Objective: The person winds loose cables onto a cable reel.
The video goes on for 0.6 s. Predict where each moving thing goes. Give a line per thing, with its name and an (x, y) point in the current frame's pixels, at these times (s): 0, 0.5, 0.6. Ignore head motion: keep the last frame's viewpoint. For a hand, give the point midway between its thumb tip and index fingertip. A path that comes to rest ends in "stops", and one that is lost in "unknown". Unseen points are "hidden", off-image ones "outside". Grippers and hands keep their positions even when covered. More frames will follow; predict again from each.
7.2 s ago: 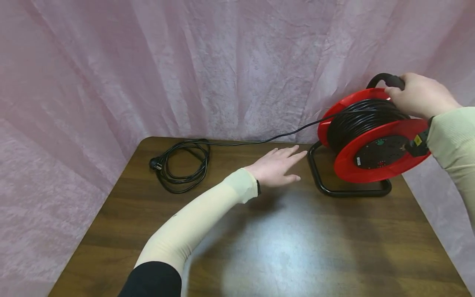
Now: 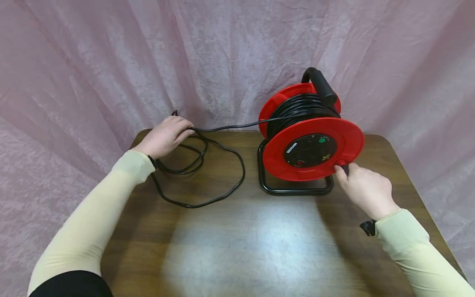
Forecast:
left hand: (192, 132) (201, 138) unknown
right hand: (339, 175) (328, 180) unknown

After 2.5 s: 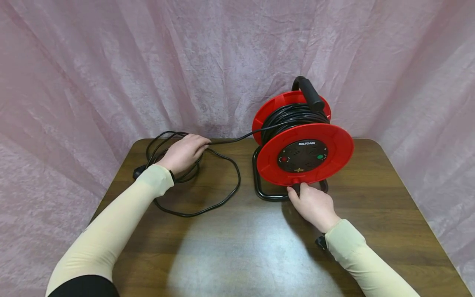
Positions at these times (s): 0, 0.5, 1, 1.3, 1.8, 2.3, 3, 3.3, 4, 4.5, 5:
left hand: (208, 145) (207, 141) (209, 140) (209, 139) (201, 136) (200, 135) (200, 137) stops
right hand: (293, 193) (288, 193) (284, 193) (278, 193) (275, 192) (271, 191) (266, 189) (264, 188) (260, 185) (258, 182) (257, 174)

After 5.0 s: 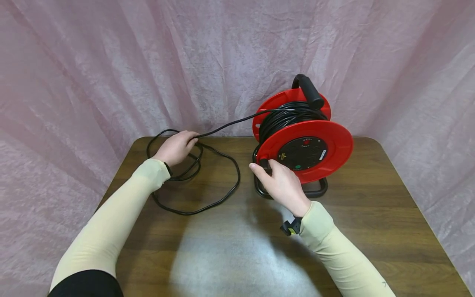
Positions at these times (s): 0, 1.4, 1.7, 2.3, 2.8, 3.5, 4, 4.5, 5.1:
right hand: (257, 171) (270, 155) (275, 151) (287, 144) (298, 141) (306, 140) (307, 141) (315, 141) (322, 141)

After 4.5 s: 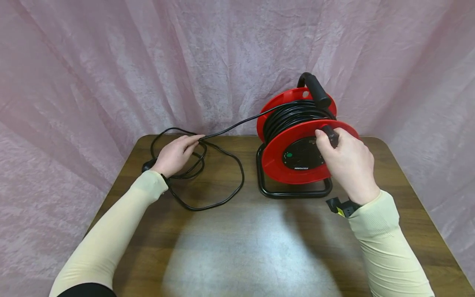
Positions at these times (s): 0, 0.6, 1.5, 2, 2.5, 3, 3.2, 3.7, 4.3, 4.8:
right hand: (322, 141) (329, 140) (342, 143) (348, 147) (350, 150) (352, 153) (352, 156) (350, 162) (347, 169) (342, 174)

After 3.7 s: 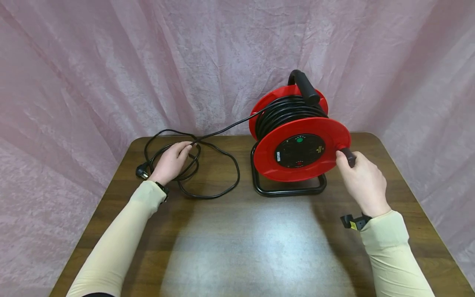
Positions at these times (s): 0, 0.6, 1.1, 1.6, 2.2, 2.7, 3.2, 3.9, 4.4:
left hand: (191, 145) (192, 145) (191, 143) (194, 144) (195, 144) (198, 145) (197, 147) (201, 147) unknown
right hand: (341, 160) (339, 168) (335, 173) (326, 179) (323, 180) (317, 183) (313, 185) (304, 185) unknown

